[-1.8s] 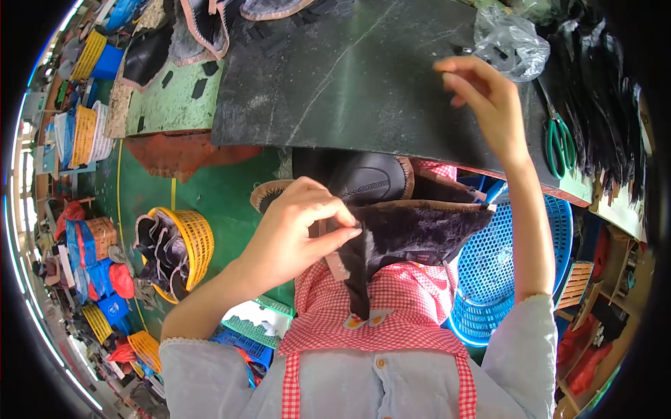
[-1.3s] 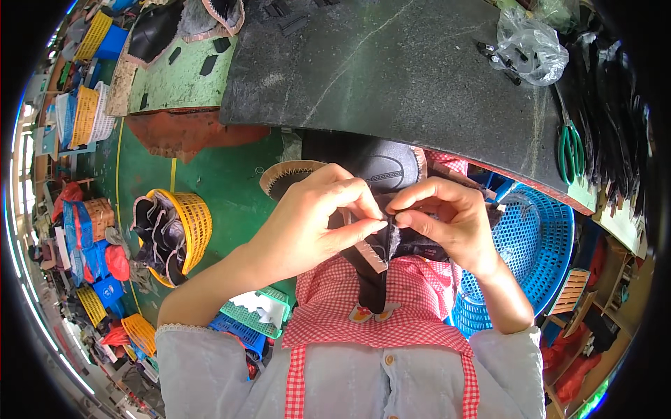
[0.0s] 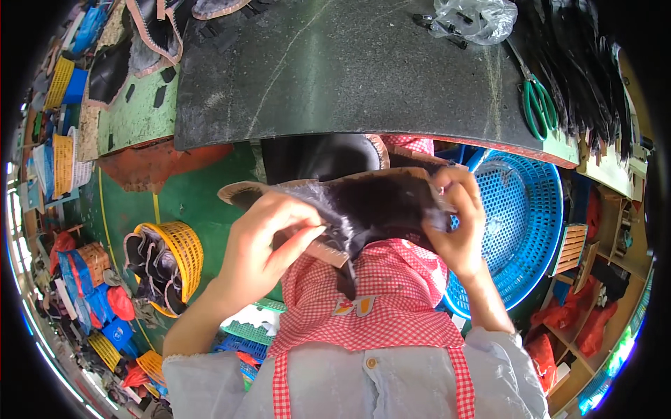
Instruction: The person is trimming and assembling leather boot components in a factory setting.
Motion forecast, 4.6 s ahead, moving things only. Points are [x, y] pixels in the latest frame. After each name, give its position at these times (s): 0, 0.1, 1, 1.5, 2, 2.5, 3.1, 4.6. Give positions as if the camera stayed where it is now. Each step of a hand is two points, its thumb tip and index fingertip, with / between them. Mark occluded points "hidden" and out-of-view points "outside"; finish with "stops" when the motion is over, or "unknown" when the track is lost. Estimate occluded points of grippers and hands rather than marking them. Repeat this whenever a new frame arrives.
black fur-lined boot upper with tan trim: [351, 209] [348, 211] [350, 209] [352, 211] [355, 207] [357, 206] [346, 214] [338, 123]
left hand: [316, 233]/[313, 224] [327, 232]/[325, 222] [336, 224]/[340, 215] [336, 222]/[340, 213] [343, 223]/[347, 215] [346, 226]/[345, 220] [329, 226]/[317, 207] [343, 206]/[345, 194]
right hand: [426, 208]/[435, 193] [390, 211]/[391, 187] [372, 223]/[371, 212] [365, 240]/[369, 227] [364, 233]/[366, 220] [362, 239]/[363, 224] [355, 257]/[352, 247] [395, 76]/[403, 66]

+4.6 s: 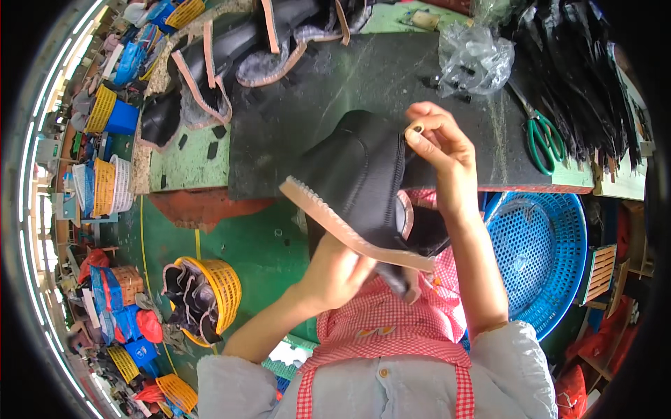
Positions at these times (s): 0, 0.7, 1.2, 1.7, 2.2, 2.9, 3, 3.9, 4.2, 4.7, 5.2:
black fur-lined boot upper with tan trim: [359, 189] [347, 240] [349, 252] [358, 240] [337, 277] [342, 280] [343, 278] [339, 266] [339, 276] [307, 310] [269, 131]
green-handled scissors: [536, 126] [536, 126] [536, 126] [536, 126] [536, 119] [383, 215] [395, 231] [397, 232] [409, 230] [402, 261] [524, 142]
left hand: [365, 253]/[367, 243] [315, 253]/[327, 208] [318, 266]/[318, 216] [308, 283]/[313, 212] [321, 252]/[344, 234] [325, 247]/[347, 223] [325, 247]/[339, 215] [341, 231]/[348, 211] [381, 262]/[364, 230] [350, 278]/[349, 270] [296, 183]/[261, 168]
right hand: [399, 148]/[405, 138] [395, 208]/[391, 195] [418, 181]/[419, 171] [401, 209]/[414, 204] [549, 148]/[549, 122] [362, 242]/[369, 216] [369, 241]/[376, 218] [368, 250]/[382, 226] [367, 244]/[394, 214] [403, 306]/[399, 260] [514, 153]/[522, 158]

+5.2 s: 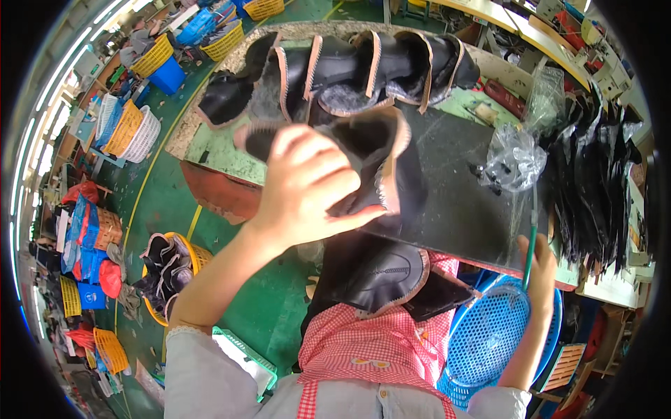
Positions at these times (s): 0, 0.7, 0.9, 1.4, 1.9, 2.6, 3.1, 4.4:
black fur-lined boot upper with tan trim: [362, 162] [245, 99] [247, 88] [258, 110] stops
black fur-lined boot upper with tan trim: [396, 281] [396, 281] [396, 281] [385, 278] [389, 311] [389, 304] [379, 307] [373, 304]
green-handled scissors: [533, 236] [549, 240] stops
left hand: [365, 212]/[345, 188] [252, 101]/[231, 80] [273, 99]/[269, 98] [333, 299]/[368, 277] [342, 308]/[354, 303] [371, 283]/[365, 267] [368, 288]/[366, 283] [364, 302]/[375, 281]
right hand: [522, 242]/[527, 248] [520, 270]/[520, 258] [418, 314]/[418, 279] [421, 285]/[431, 255] [340, 354]/[371, 299] [346, 355]/[370, 323] [365, 313]/[357, 316] [405, 281]/[396, 270]

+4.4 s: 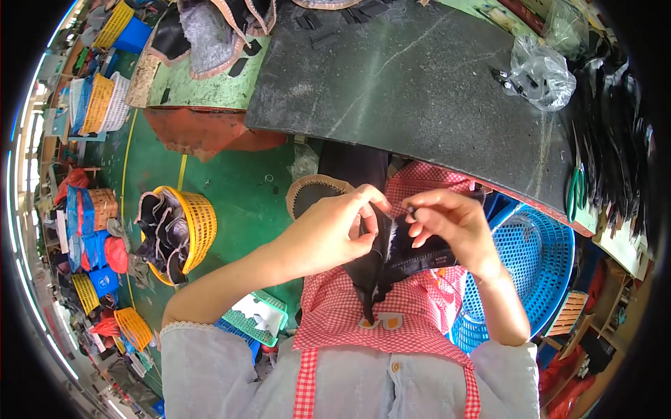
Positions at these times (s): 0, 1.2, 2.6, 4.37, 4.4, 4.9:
black fur-lined boot upper with tan trim: [213, 31] [224, 17] [216, 51] [202, 55] [201, 56] [216, 54]
black fur-lined boot upper with tan trim: [380, 241] [399, 227] stops
small black zipper slider: [410, 212] [445, 148] hidden hidden hidden hidden
left hand: [369, 241]/[382, 214] [233, 13]/[236, 17] [241, 6]/[245, 6] [237, 9]/outside [238, 9]/outside [243, 6]/outside
right hand: [420, 214]/[407, 200] [448, 153]/[445, 142] outside [243, 1]/outside outside outside

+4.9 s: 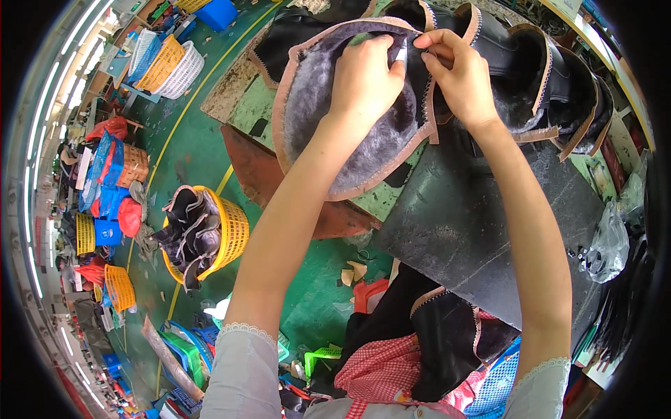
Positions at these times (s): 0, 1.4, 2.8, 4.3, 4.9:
black fur-lined boot upper with tan trim: [346, 105] [343, 103] [336, 80] [440, 174] [440, 174]
black fur-lined boot upper with tan trim: [453, 340] [453, 340] [453, 340] [441, 349] [439, 354]
left hand: [397, 61]/[383, 34] [404, 67]/[390, 43] [402, 82]/[400, 64] [449, 339]/[481, 339] [443, 360]/[482, 347]
right hand: [425, 55]/[422, 43] [432, 60]/[425, 51] [426, 118]/[424, 125] [474, 363]/[478, 353] [493, 351]/[491, 343]

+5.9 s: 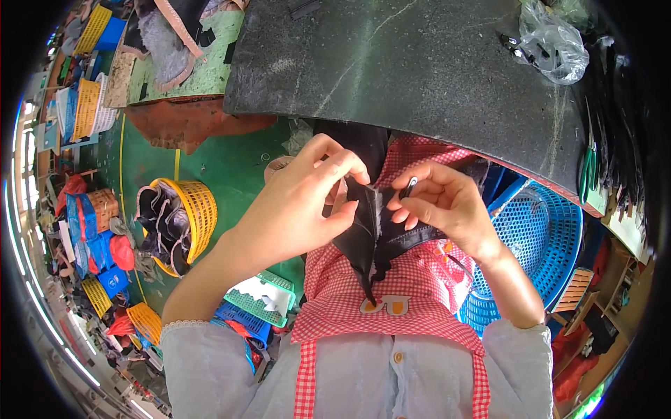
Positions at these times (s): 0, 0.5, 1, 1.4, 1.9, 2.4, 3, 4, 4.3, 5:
black fur-lined boot upper with tan trim: [375, 222] [371, 233] [372, 233] [367, 233] [369, 235] [381, 220] [348, 239] [355, 243] stops
small black zipper slider: [410, 186] [400, 203] [391, 204] [384, 214] hidden hidden [332, 238] [353, 227] [353, 228] [355, 222]
left hand: [350, 203]/[354, 188] [356, 217]/[363, 199] [363, 223]/[360, 213] [362, 223]/[360, 213] [362, 224]/[371, 211] [355, 222]/[353, 219] [323, 236]/[327, 231] [337, 231]/[346, 217] [337, 232]/[345, 220] [346, 227]/[347, 219]
right hand: [407, 202]/[397, 183] [401, 217]/[393, 199] [394, 217]/[395, 199] [390, 227]/[395, 209] [384, 241]/[395, 212] [470, 185]/[473, 185] [359, 210]/[359, 189] [368, 235]/[371, 224] [371, 236]/[373, 225] [368, 234]/[370, 219]

